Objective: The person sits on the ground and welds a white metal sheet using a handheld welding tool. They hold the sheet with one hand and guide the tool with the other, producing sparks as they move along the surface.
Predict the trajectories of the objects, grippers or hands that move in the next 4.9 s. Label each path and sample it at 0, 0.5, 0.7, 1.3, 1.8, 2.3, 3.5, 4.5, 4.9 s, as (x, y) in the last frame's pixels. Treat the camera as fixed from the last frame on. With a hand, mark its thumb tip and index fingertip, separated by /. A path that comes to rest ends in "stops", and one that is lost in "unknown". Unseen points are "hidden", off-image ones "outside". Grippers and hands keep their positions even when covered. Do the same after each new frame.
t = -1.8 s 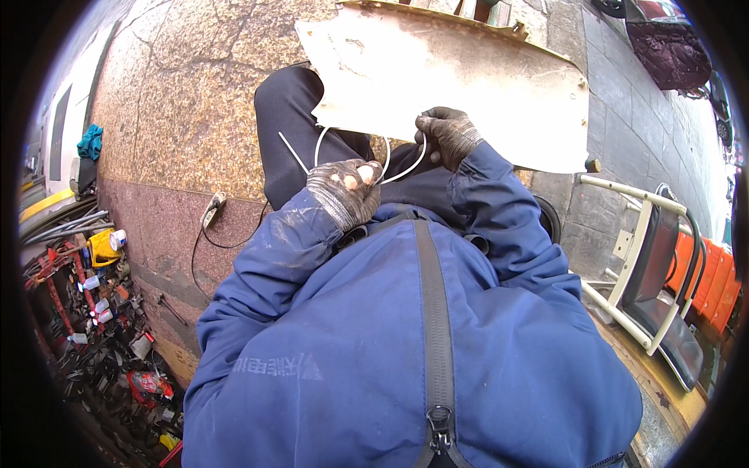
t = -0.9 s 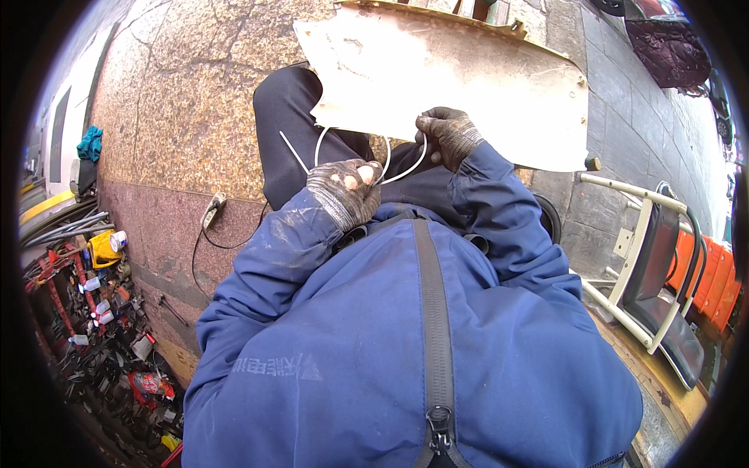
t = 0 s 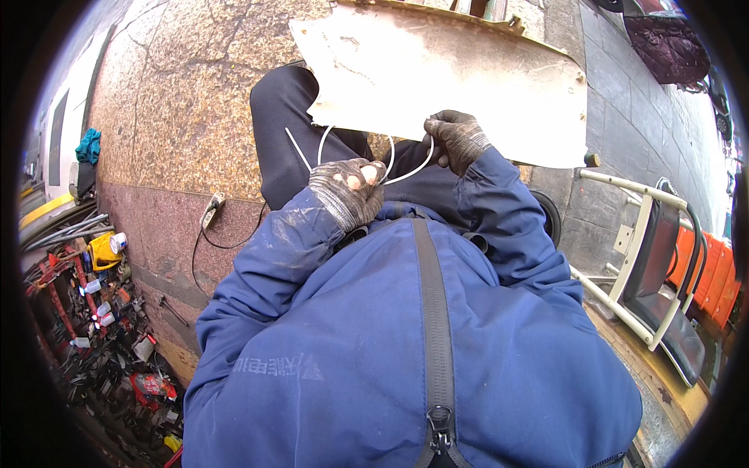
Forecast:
right hand: (427, 122)/(425, 127) (430, 123)/(427, 126) (431, 122)/(428, 126) (434, 122)/(431, 127) (435, 121)/(432, 125) (438, 120)/(436, 124) (443, 129)/(441, 134) stops

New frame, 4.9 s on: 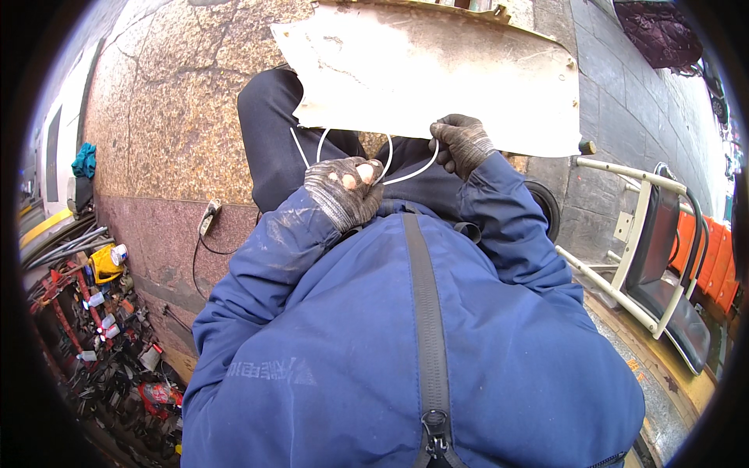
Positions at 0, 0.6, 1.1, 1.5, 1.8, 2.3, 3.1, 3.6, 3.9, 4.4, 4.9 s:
coiled white plastic welding rod: (390, 159) (390, 159) (388, 157) (388, 154) (387, 153) (382, 150) (377, 142) stops
left hand: (377, 190)/(373, 176) (375, 188)/(371, 176) (376, 185)/(371, 175) (377, 184)/(369, 176) (378, 187)/(370, 177) (377, 181)/(367, 175) (380, 174)/(368, 160) (386, 165)/(370, 157) stops
right hand: (433, 127)/(432, 130) (430, 121)/(429, 125) (426, 115)/(426, 121) (419, 110)/(417, 114) (410, 107)/(410, 112) (392, 96)/(393, 102) (371, 81)/(373, 87) stops

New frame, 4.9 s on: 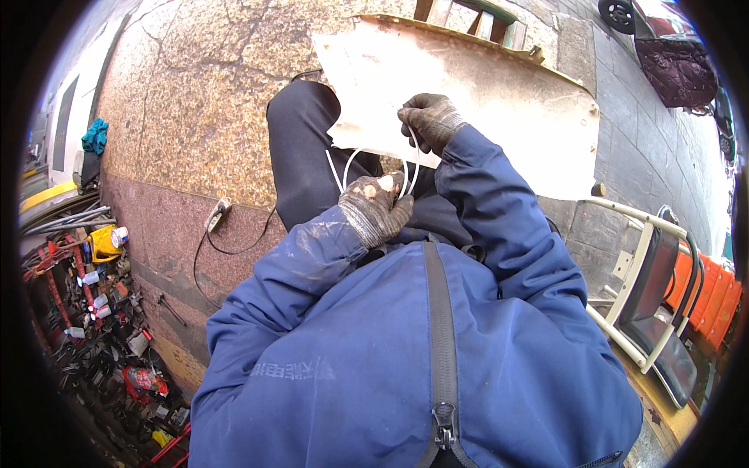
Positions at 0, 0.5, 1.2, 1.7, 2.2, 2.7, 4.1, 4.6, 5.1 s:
coiled white plastic welding rod: (406, 173) (397, 171) (385, 164) (385, 163) (388, 165) (396, 167) (399, 162) (400, 160) (405, 164)
left hand: (409, 202)/(396, 183) (400, 198)/(393, 186) (393, 185)/(397, 181) (391, 183)/(393, 182) (396, 184)/(395, 183) (407, 190)/(401, 184) (413, 191)/(402, 172) (408, 193)/(408, 173) (416, 196)/(409, 173)
right hand: (400, 112)/(401, 119) (405, 110)/(403, 116) (403, 100)/(398, 101) (409, 108)/(403, 107) (415, 118)/(411, 116) (407, 120)/(405, 118) (394, 116)/(392, 113) (389, 111)/(388, 108) (393, 110)/(390, 105)

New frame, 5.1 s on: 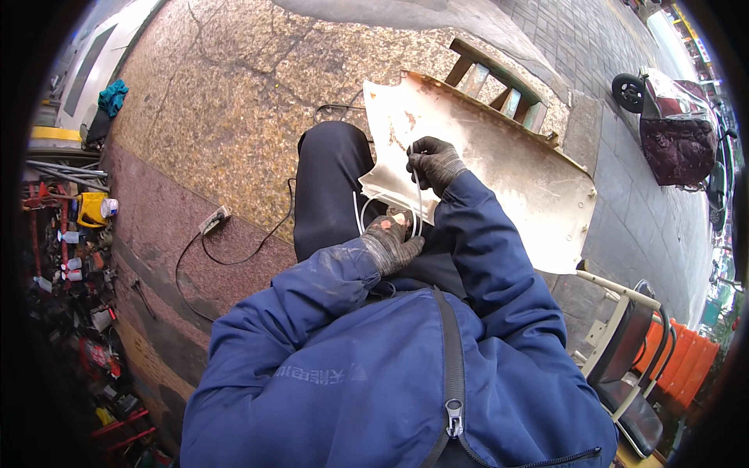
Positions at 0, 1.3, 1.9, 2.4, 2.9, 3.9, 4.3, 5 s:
right hand: (411, 161)/(408, 155) (414, 153)/(413, 150) (413, 154)/(414, 151) (415, 153)/(413, 149) (415, 149)/(412, 146) (415, 148)/(414, 144) (410, 149)/(408, 145) (420, 170)/(419, 168)

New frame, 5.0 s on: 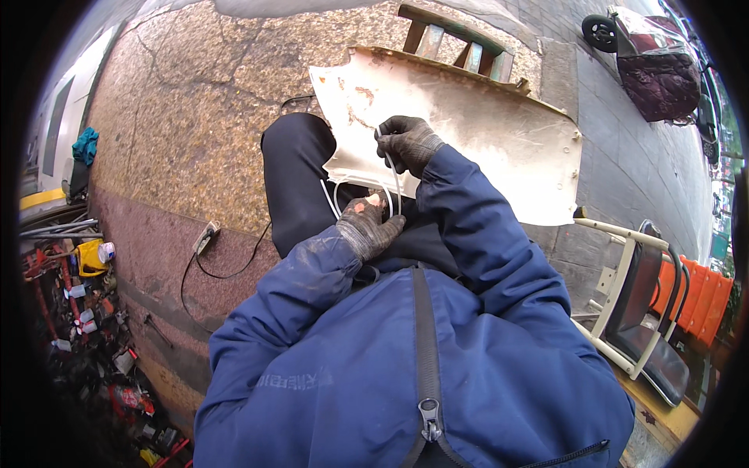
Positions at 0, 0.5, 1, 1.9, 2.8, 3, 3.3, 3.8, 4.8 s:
right hand: (379, 141)/(378, 140) (380, 145)/(379, 143) (388, 153)/(387, 150) (395, 141)/(393, 138) (383, 125)/(379, 124) (382, 125)/(378, 123) unknown

